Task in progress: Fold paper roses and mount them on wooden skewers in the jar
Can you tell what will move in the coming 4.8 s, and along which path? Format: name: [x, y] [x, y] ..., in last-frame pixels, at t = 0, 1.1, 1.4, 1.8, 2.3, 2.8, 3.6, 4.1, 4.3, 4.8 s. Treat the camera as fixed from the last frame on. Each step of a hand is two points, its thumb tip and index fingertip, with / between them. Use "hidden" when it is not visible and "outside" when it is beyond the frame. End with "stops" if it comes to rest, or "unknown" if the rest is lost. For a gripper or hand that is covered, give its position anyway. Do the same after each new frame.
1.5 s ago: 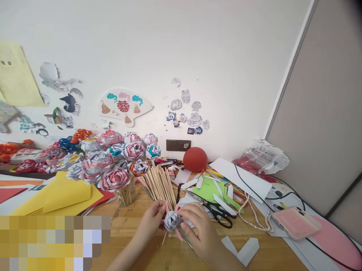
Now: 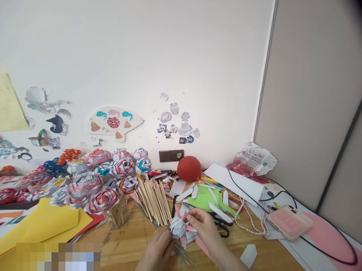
pink and white paper rose: [179, 228] [177, 250] [178, 250] [177, 252] [176, 265] [175, 263] [173, 263] [173, 270] [174, 269] [173, 267]
left hand: [174, 238]/[174, 246] [177, 235]/[182, 235] [177, 236]/[181, 237] [176, 236]/[177, 242] [177, 249]/[174, 248] [174, 245]/[170, 252] [176, 248]/[172, 250] [171, 251]/[173, 257] [175, 250]/[176, 248] [175, 247]/[172, 252]
right hand: [187, 215]/[186, 219] [180, 236]/[177, 234] [181, 234]/[180, 234] [181, 236]/[181, 237] [175, 242]/[178, 243] [176, 243]/[177, 244] [177, 246]/[175, 249] [175, 251]/[172, 252] [177, 248]/[174, 253] [174, 249]/[170, 258]

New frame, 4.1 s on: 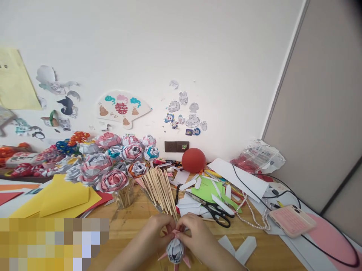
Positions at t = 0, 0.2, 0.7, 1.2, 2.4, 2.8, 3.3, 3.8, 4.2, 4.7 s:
pink and white paper rose: [175, 249] [177, 249] [176, 247] [172, 238] [178, 229] [177, 214] [176, 219] [176, 225] [180, 234] [185, 250]
left hand: [174, 233]/[176, 239] [179, 232]/[179, 231] [179, 230]/[175, 234] [175, 223]/[168, 223] [173, 221]/[172, 220] [165, 201]/[169, 205] [173, 209]/[174, 205] [175, 218]/[177, 216] [180, 222]/[176, 229] [186, 234]/[177, 235]
right hand: [178, 233]/[175, 234] [180, 231]/[177, 235] [178, 232]/[173, 239] [179, 233]/[172, 234] [183, 213]/[181, 216] [185, 211]/[184, 215] [187, 208]/[187, 211] [183, 219]/[174, 214] [181, 221]/[180, 222] [180, 233]/[184, 232]

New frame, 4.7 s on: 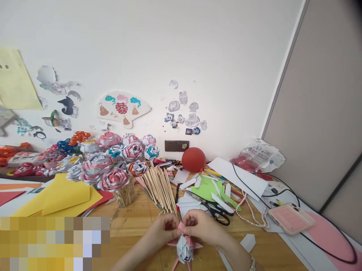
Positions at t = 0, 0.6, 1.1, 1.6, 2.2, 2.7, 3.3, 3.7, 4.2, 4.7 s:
pink and white paper rose: [185, 247] [185, 243] [184, 245] [182, 243] [179, 240] [175, 235] [178, 245] [179, 254] [177, 228] [178, 231]
left hand: [186, 231]/[177, 233] [180, 231]/[179, 234] [183, 230]/[180, 229] [184, 224]/[175, 229] [177, 220]/[173, 227] [177, 215]/[169, 222] [176, 207]/[172, 214] [173, 209]/[169, 217] [174, 214]/[176, 216] [179, 217]/[176, 221]
right hand: [180, 230]/[184, 229] [184, 228]/[184, 227] [187, 230]/[183, 232] [186, 228]/[180, 232] [180, 238]/[176, 231] [179, 237]/[175, 236] [183, 221]/[182, 224] [183, 229]/[182, 227] [188, 216]/[189, 217] [187, 224]/[180, 219]

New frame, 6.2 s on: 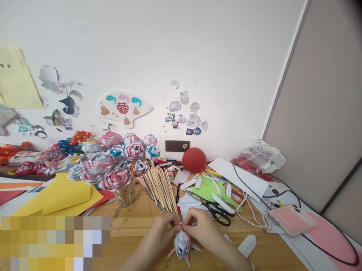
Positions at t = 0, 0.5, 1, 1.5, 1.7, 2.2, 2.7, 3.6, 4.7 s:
pink and white paper rose: [182, 243] [183, 246] [185, 242] [184, 243] [182, 242] [179, 240] [179, 243] [176, 226] [178, 221]
left hand: [183, 226]/[177, 233] [180, 231]/[178, 236] [183, 223]/[182, 226] [184, 229]/[176, 231] [182, 227]/[175, 229] [180, 225]/[174, 227] [181, 229]/[175, 230] [174, 213]/[175, 214] [174, 217]/[176, 215]
right hand: [183, 227]/[186, 228] [184, 231]/[186, 233] [186, 226]/[182, 228] [185, 225]/[180, 233] [185, 230]/[178, 238] [178, 246]/[175, 235] [186, 215]/[181, 215] [186, 217]/[185, 219] [184, 221]/[176, 215]

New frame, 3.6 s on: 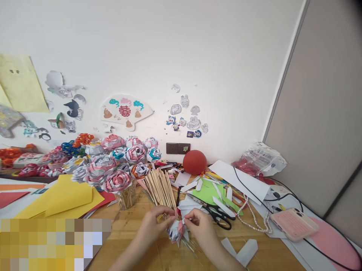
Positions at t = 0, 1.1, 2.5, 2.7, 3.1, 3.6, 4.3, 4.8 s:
pink and white paper rose: [176, 230] [178, 224] [182, 247] [181, 247] [179, 245] [176, 233] [180, 211] [182, 234]
left hand: [174, 216]/[175, 217] [175, 220]/[177, 218] [181, 228]/[179, 232] [179, 225]/[177, 232] [180, 225]/[174, 229] [174, 214]/[171, 219] [175, 213]/[177, 220] [176, 219]/[173, 223]
right hand: [186, 220]/[186, 222] [185, 224]/[177, 218] [183, 231]/[184, 233] [182, 231]/[181, 232] [180, 234]/[175, 241] [183, 229]/[174, 222] [192, 205]/[186, 215] [186, 218]/[182, 209]

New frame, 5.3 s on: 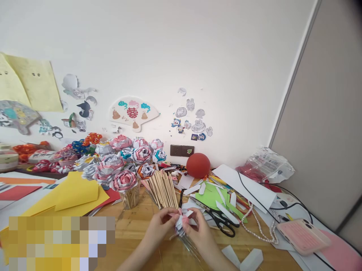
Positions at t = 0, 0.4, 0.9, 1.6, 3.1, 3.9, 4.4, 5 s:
pink and white paper rose: [182, 225] [180, 227] [184, 237] [182, 233] [185, 255] [183, 252] [178, 238] [177, 241]
left hand: [180, 215]/[179, 215] [180, 216]/[177, 207] [184, 224]/[182, 227] [179, 222]/[181, 220] [187, 238]/[180, 239] [187, 231]/[180, 237] [179, 217]/[177, 225] [180, 218]/[177, 226]
right hand: [185, 219]/[186, 212] [185, 226]/[187, 212] [187, 225]/[184, 223] [187, 223]/[188, 222] [185, 237]/[188, 239] [184, 236]/[182, 247] [182, 233]/[176, 229] [180, 242]/[172, 236]

